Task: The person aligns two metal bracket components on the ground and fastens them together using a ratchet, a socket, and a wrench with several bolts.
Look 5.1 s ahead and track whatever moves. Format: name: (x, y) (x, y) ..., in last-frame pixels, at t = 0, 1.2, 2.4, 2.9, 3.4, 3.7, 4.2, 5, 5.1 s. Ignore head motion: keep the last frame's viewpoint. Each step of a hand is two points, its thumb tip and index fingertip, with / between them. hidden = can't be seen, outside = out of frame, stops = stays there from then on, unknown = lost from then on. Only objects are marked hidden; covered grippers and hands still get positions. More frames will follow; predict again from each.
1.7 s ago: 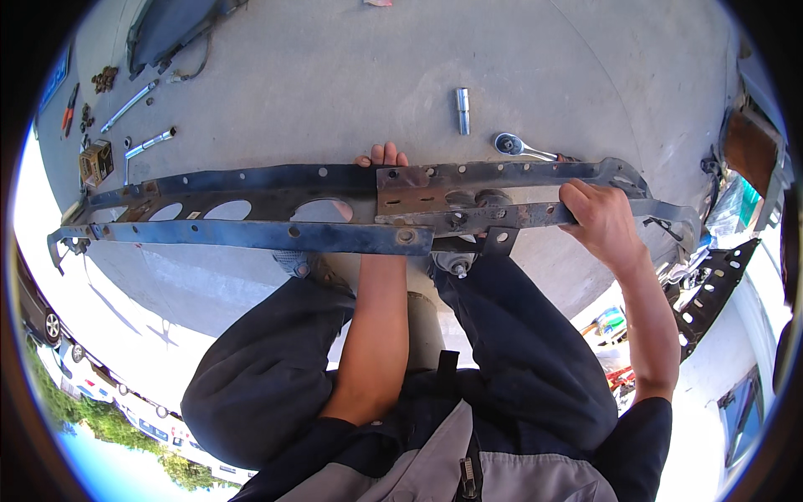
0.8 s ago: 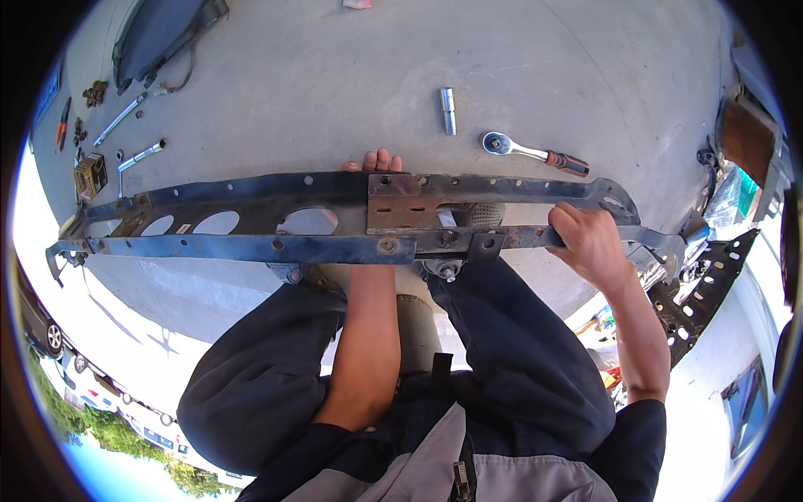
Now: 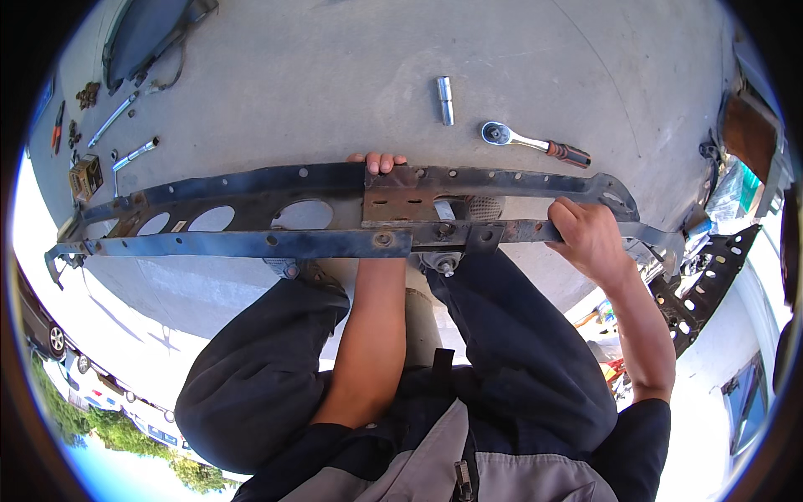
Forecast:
long blue metal bracket with oval holes: (232, 223) (238, 211) (210, 220) (210, 220) (225, 220) (216, 233) (126, 294) (164, 262) (173, 255)
short dark metal bracket with rusty plate: (522, 230) (517, 217) (575, 217) (576, 218) (572, 224) (538, 203) (570, 220) (566, 217) (560, 208)
left hand: (351, 169)/(354, 160) (346, 160)/(352, 153) (414, 256)/(404, 253) (333, 228)/(346, 221) (366, 166)/(388, 152) (370, 172)/(393, 158) (451, 171)/(460, 172) (442, 168)/(455, 166) (438, 166)/(453, 155)
right hand: (548, 239)/(562, 224) (534, 231)/(548, 216) (486, 225)/(503, 197) (488, 236)/(503, 203) (479, 246)/(503, 220) (493, 279)/(519, 247) (515, 320)/(553, 274) (514, 316)/(538, 262) (514, 305)/(542, 252)

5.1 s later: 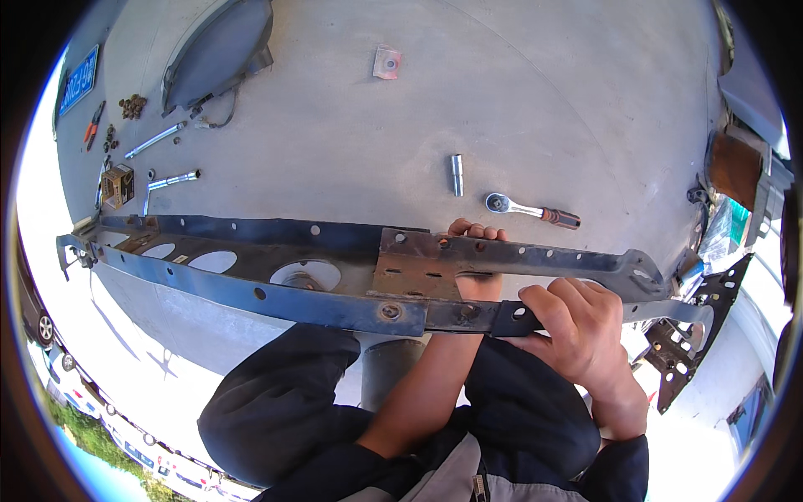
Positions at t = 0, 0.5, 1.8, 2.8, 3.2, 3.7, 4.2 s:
long blue metal bracket with oval holes: (248, 269) (225, 247) (215, 224) (215, 207) (195, 203) stops
short dark metal bracket with rusty plate: (550, 264) (511, 258) (574, 264) (604, 267) (572, 257) (585, 275) (585, 275)
dark bolt: hidden hidden (398, 221) (385, 204) (379, 196) (505, 389) (514, 436)
small dark nut: hidden hidden hidden hidden (366, 199) (489, 393) hidden
left hand: (452, 230)/(464, 221) (316, 249)/(303, 249) (398, 227)/(392, 214) (380, 211)/(391, 196) (386, 207)/(387, 179) (488, 405)/(493, 385) (497, 461)/(464, 419)
right hand: (511, 336)/(531, 292) (499, 278)/(515, 245) (475, 263)/(500, 238) (535, 262)/(552, 236) (538, 263)/(553, 239) (532, 399)/(535, 369) (526, 433)/(530, 413)

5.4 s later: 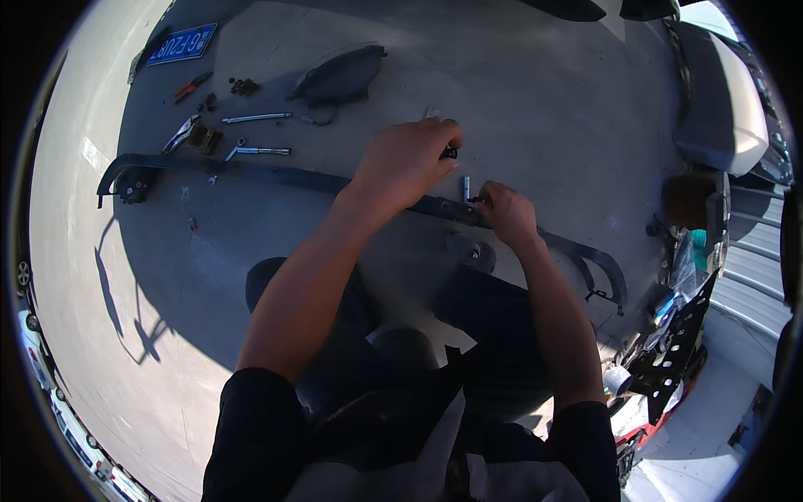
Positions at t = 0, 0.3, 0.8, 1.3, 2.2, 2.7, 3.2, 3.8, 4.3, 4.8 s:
dark bolt: (476, 200) (457, 209) (497, 214) (495, 218) stops
small dark nut: (450, 152) (456, 151) (466, 159) (464, 166) hidden hidden hidden hidden hidden hidden
left hand: (454, 162)/(451, 146) (453, 160)/(451, 145) (461, 168)/(461, 153) (463, 178)/(463, 169) (480, 225)/(492, 226) stops
right hand: (480, 206)/(489, 198) (457, 214)/(466, 208) (498, 216)/(507, 212) (491, 223)/(498, 216) (495, 230)/(501, 222) (494, 228)/(502, 222) (494, 229)/(501, 221) (495, 230)/(502, 222) stops

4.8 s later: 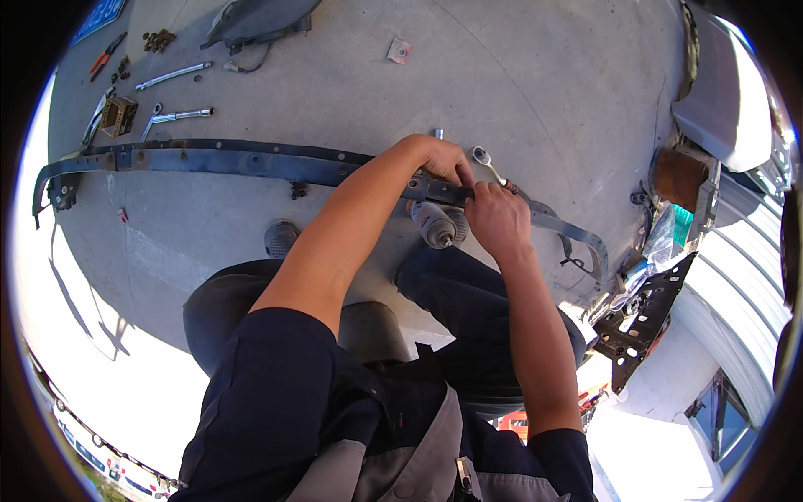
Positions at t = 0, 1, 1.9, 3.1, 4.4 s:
left hand: (458, 192)/(470, 190) (455, 191)/(468, 189) (458, 193)/(471, 191) (457, 192)/(471, 190) (299, 192)/(278, 196)
right hand: (473, 200)/(481, 199) (470, 197)/(483, 202) (469, 201)/(483, 197) (471, 197)/(486, 200) (496, 224)/(514, 210)

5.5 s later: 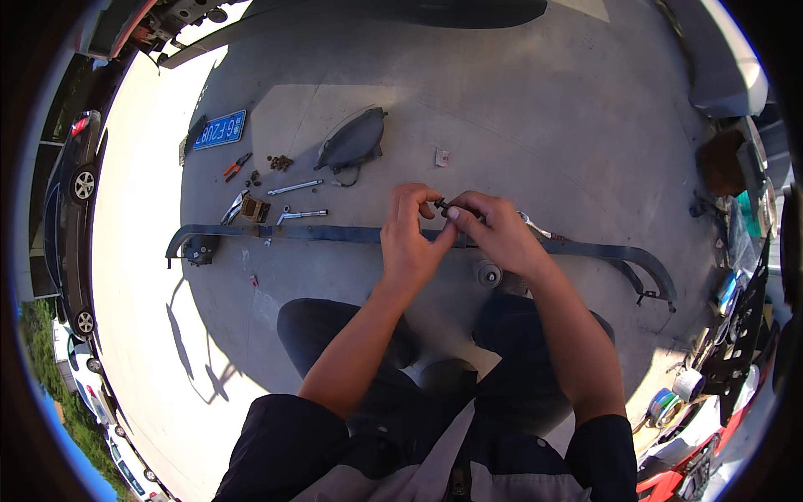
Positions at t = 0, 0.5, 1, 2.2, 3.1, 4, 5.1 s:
dark bolt: (445, 207) (463, 222) (458, 214) (460, 209) (479, 216) hidden (460, 249)
small dark nut: (439, 203) (454, 219) (444, 214) (452, 211) (434, 213) (455, 234) hidden
left hand: (452, 221)/(436, 196) (458, 233)/(464, 210) (450, 228)/(449, 204) (451, 205)/(453, 215) (444, 213)/(438, 213) (458, 237)/(454, 228) (446, 250)/(455, 251)
right hand: (452, 214)/(452, 212) (470, 220)/(464, 228) (469, 210)/(469, 231) (471, 221)/(468, 205) (485, 223)/(490, 214) (466, 252)/(471, 248) (461, 255)/(464, 245)

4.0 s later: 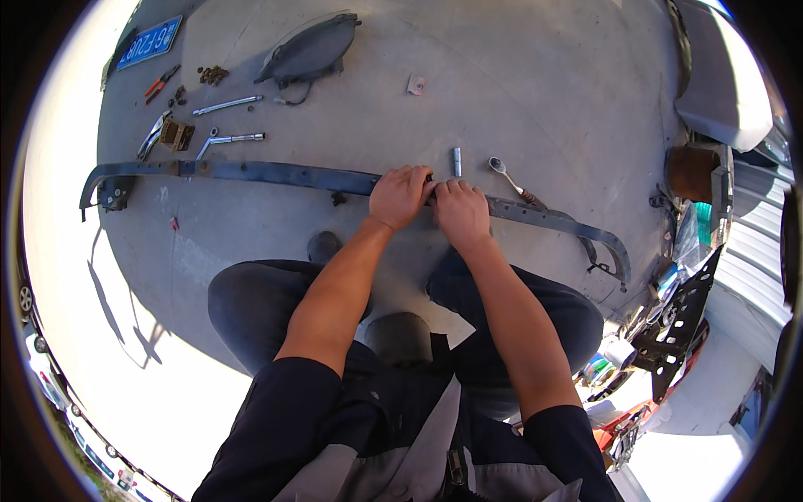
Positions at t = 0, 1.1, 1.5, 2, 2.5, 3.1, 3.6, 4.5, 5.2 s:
left hand: (432, 183)/(427, 171) (409, 194)/(418, 194) (421, 203)/(429, 202) (426, 201)/(436, 198) stops

